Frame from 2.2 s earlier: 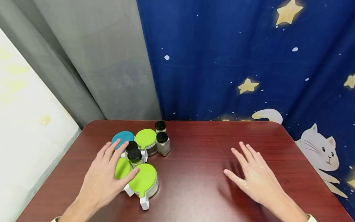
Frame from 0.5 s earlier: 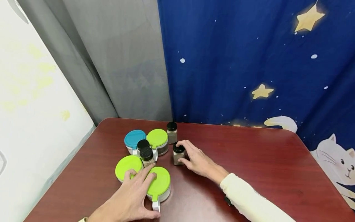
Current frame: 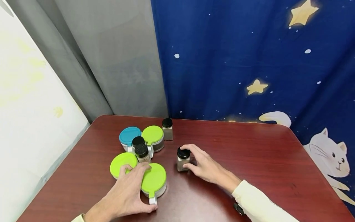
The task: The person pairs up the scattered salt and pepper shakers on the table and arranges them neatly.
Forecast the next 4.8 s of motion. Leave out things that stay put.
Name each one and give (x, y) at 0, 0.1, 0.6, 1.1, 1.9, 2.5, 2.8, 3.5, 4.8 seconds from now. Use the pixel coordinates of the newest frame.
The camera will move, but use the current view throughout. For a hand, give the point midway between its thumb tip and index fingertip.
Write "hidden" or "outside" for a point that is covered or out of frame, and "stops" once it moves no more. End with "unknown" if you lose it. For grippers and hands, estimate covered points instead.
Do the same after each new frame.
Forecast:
green-lidded seasoning jar: (154, 181) (154, 181) (170, 176) (198, 165) (231, 145) (249, 143) (250, 143) (246, 142) (246, 142)
square black-capped shaker: (184, 160) (185, 162) (199, 168) (218, 165) (248, 147) (266, 145) (267, 145) (264, 143) (264, 143)
left hand: (151, 187) (152, 188) (168, 184) (196, 172) (229, 148) (248, 147) (249, 147) (248, 146) (170, 190)
right hand: (178, 157) (180, 161) (193, 167) (214, 163) (243, 145) (261, 143) (263, 143) (265, 139) (206, 175)

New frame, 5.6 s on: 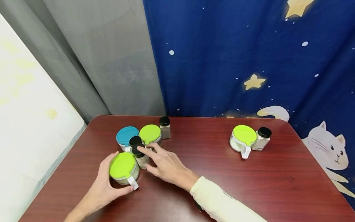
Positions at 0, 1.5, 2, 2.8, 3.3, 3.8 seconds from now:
green-lidded seasoning jar: (124, 168) (146, 172) (173, 160) (196, 135) (200, 133) (200, 132)
round black-capped shaker: (141, 157) (166, 166) (192, 157) (211, 135) (214, 132) (215, 131)
left hand: (122, 169) (145, 176) (171, 165) (194, 139) (197, 136) (198, 136)
right hand: (138, 156) (160, 166) (187, 156) (208, 133) (212, 129) (212, 128)

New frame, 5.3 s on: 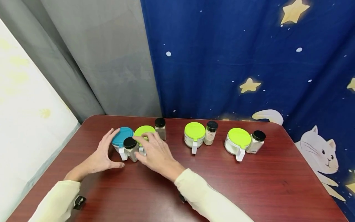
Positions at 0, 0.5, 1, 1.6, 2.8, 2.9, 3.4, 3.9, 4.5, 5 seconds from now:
blue-lidded seasoning jar: (123, 140) (120, 143) (114, 149) (124, 170) (230, 176) (235, 176) (248, 178) stops
square black-capped shaker: (131, 149) (131, 152) (130, 153) (146, 167) (252, 177) (257, 178) (268, 178) (272, 180) stops
left hand: (119, 146) (119, 146) (114, 152) (125, 177) (233, 184) (239, 185) (252, 186) (240, 181) (181, 162) (140, 148)
right hand: (131, 146) (125, 152) (125, 152) (141, 164) (252, 176) (257, 176) (270, 176) (275, 174) (226, 182) (178, 151)

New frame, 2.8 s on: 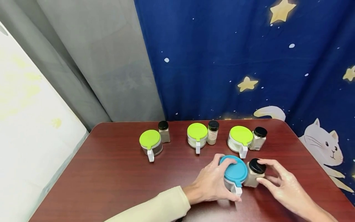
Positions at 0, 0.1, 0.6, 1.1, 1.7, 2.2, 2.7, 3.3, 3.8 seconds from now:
blue-lidded seasoning jar: (233, 173) (238, 172) (251, 173) stops
square black-capped shaker: (255, 173) (260, 173) (272, 173) (275, 174) stops
black-capped pepper shaker: (164, 132) (164, 132) (164, 132) (164, 132) (164, 132) (164, 132) (163, 131) (164, 137) (165, 139)
left hand: (237, 180) (242, 180) (256, 181) (243, 177) (184, 160) (145, 150) (150, 145) stops
right hand: (254, 171) (260, 171) (273, 171) (277, 167) (229, 177) (181, 151) (159, 132) (160, 135) (159, 137)

